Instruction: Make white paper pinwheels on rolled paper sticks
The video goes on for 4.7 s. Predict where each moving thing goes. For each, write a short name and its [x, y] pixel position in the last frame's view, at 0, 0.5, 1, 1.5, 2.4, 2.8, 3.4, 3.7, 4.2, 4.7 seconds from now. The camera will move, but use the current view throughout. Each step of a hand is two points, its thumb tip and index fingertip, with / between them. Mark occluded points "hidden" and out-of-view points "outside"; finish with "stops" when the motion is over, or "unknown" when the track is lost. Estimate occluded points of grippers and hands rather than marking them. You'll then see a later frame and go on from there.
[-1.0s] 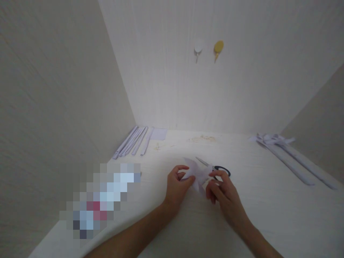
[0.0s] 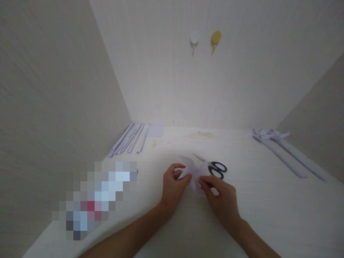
left hand: [193, 174]/[185, 167] [192, 176]/[186, 169] [192, 179]/[188, 170] [193, 179]/[189, 170] [191, 179]/[188, 171] [191, 180]/[189, 171] [191, 182]/[190, 173] [193, 179]/[188, 167] stops
right hand: [202, 181]/[200, 181] [202, 181]/[199, 182] [202, 181]/[200, 185] [202, 178]/[201, 184] [199, 184]/[198, 191] [202, 184]/[199, 191] [202, 185]/[199, 191] [204, 182]/[199, 186] stops

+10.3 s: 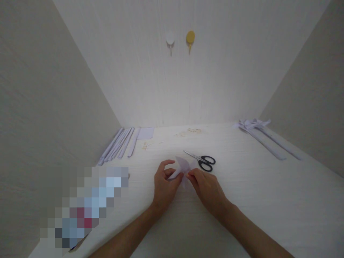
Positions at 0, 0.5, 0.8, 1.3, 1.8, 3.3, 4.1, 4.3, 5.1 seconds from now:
white paper pinwheel: [183, 170] [182, 170] [183, 170] [182, 169] [182, 170] [183, 170] [183, 169] [183, 170] [177, 166]
left hand: [183, 173]/[175, 163] [182, 172]/[173, 162] [183, 173]/[174, 163] [181, 172]/[173, 163] [182, 172]/[174, 163] [182, 172]/[174, 163] [182, 172]/[174, 163] [182, 171]/[173, 162] [176, 167]/[168, 161]

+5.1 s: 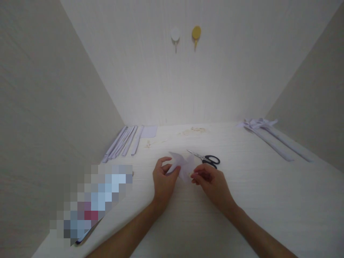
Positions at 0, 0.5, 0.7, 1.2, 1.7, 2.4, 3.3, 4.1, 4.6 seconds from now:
left hand: [180, 166]/[172, 160] [178, 165]/[170, 159] [178, 165]/[171, 159] [180, 166]/[172, 160] [181, 167]/[173, 161] [183, 167]/[174, 161] [185, 170]/[177, 158] stops
right hand: [193, 174]/[193, 174] [192, 176]/[192, 176] [194, 173]/[193, 178] [194, 172]/[195, 181] [192, 173]/[195, 173] [192, 171]/[194, 175] [194, 174]/[193, 176] [194, 175]/[192, 178] [189, 183]/[184, 183]

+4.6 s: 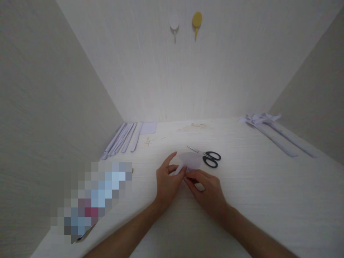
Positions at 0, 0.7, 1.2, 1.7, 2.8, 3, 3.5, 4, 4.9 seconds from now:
right hand: [189, 180]/[184, 180] [187, 179]/[186, 180] [188, 177]/[191, 170] [189, 177]/[190, 172] [190, 176]/[190, 174] [190, 176]/[190, 173] [192, 174]/[191, 165] [199, 165]/[200, 162] [201, 163]/[200, 161]

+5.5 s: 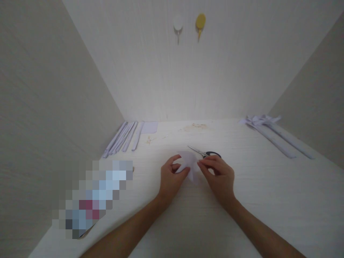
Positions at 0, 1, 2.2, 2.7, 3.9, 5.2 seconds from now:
left hand: [190, 167]/[182, 156] [188, 164]/[180, 154] [185, 165]/[177, 153] [183, 164]/[176, 153] [187, 165]/[178, 153] [187, 167]/[180, 155]
right hand: [200, 164]/[198, 163] [196, 170]/[184, 165] [198, 169]/[191, 163] [198, 164]/[201, 164] [196, 169]/[194, 170] [199, 168]/[194, 171]

